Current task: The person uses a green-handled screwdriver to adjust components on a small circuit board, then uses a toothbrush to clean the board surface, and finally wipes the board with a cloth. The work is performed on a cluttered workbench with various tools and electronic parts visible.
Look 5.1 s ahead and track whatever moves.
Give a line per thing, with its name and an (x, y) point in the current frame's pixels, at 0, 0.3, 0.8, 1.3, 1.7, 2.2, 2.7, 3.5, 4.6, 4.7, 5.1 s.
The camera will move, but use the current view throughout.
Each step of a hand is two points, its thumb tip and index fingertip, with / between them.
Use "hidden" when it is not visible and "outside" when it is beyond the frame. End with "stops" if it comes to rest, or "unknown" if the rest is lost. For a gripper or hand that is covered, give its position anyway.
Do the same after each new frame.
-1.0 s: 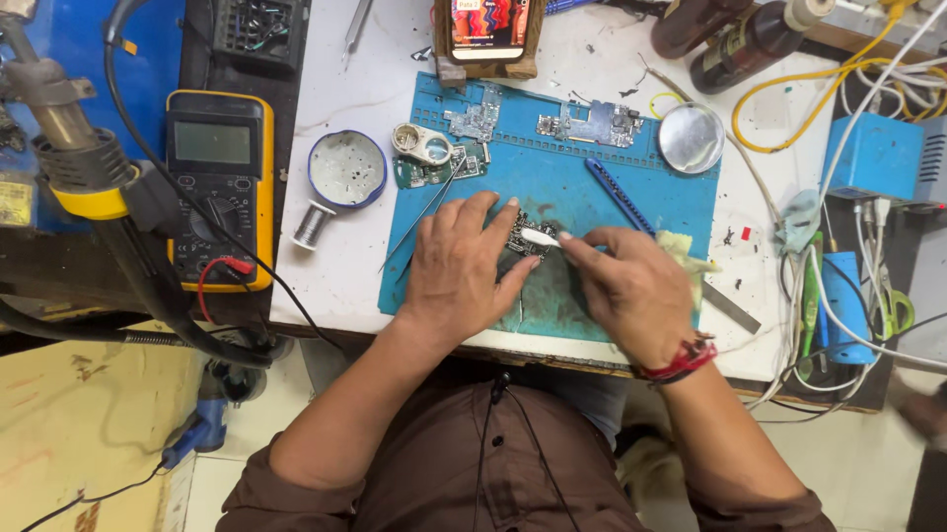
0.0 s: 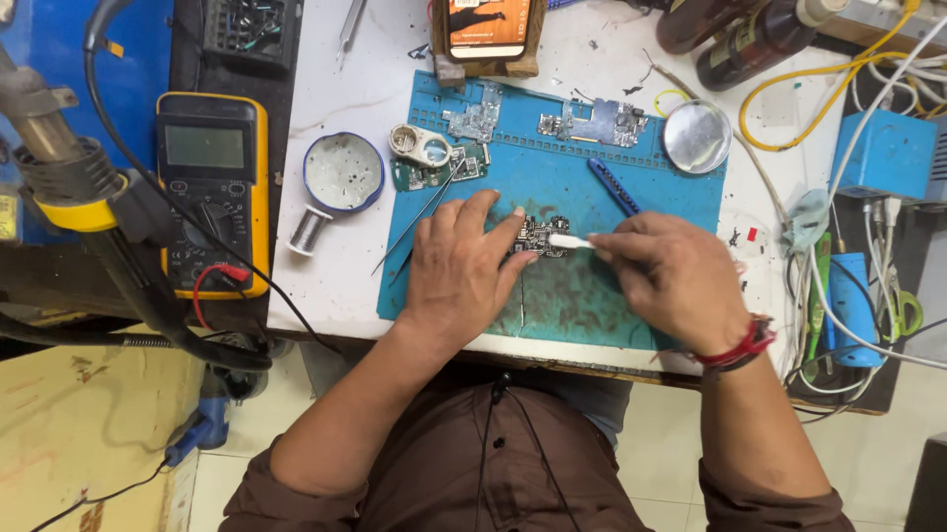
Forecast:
white and red toothbrush: (616, 248) (614, 237) (619, 249) (633, 221) (635, 193) stops
pale yellow-green cloth: hidden hidden hidden hidden hidden (702, 256) (696, 256) (578, 285) (590, 283) (590, 301) (560, 361)
metal tweezers: (419, 219) (419, 219) (419, 219) (419, 219) (419, 219) (419, 219) (427, 211) (582, 348) (641, 394) (646, 401) (655, 385)
left hand: (532, 260)/(519, 215) (531, 260)/(519, 215) (529, 259)/(519, 215) (528, 259)/(517, 216) (531, 270)/(510, 226) (545, 292)/(532, 239) (441, 243)/(409, 203) (538, 351)/(536, 339) (591, 328)/(601, 297) (602, 341)/(611, 304) (580, 338)/(586, 334)
right hand: (613, 255)/(597, 241) (614, 255)/(592, 238) (613, 254)/(597, 241) (621, 233)/(613, 214) (675, 229)/(707, 207) (722, 262)/(728, 261) (703, 277)/(727, 268) (592, 346)/(587, 315) (620, 364)/(634, 364) (621, 369)/(636, 373) (650, 385)/(667, 354)

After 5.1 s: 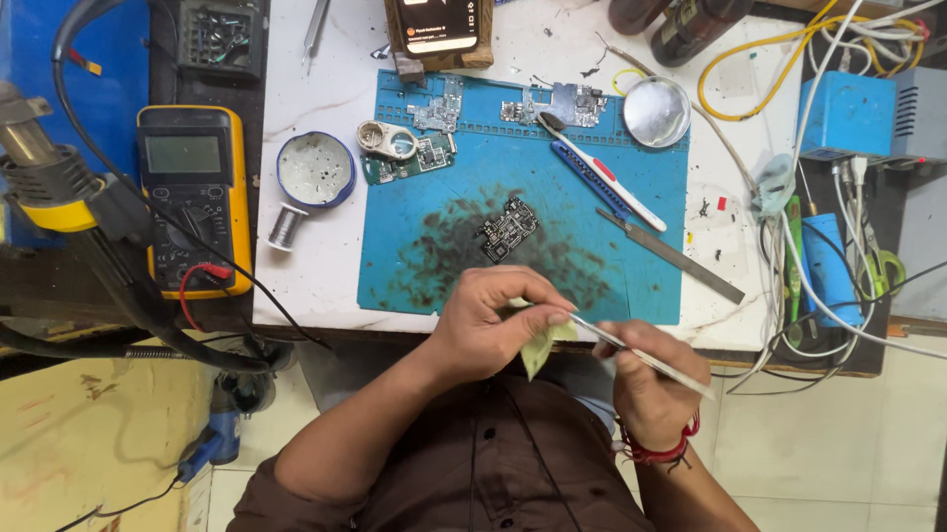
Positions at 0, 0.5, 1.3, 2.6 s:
metal tweezers: (633, 352) (570, 324) (559, 334) (558, 383)
left hand: (555, 312)/(561, 309) (539, 325)/(538, 319) (532, 334)/(522, 331) (551, 369)/(557, 323)
right hand: (631, 354)/(645, 322) (573, 315)/(571, 299) (547, 338)/(563, 319) (566, 363)/(553, 338)

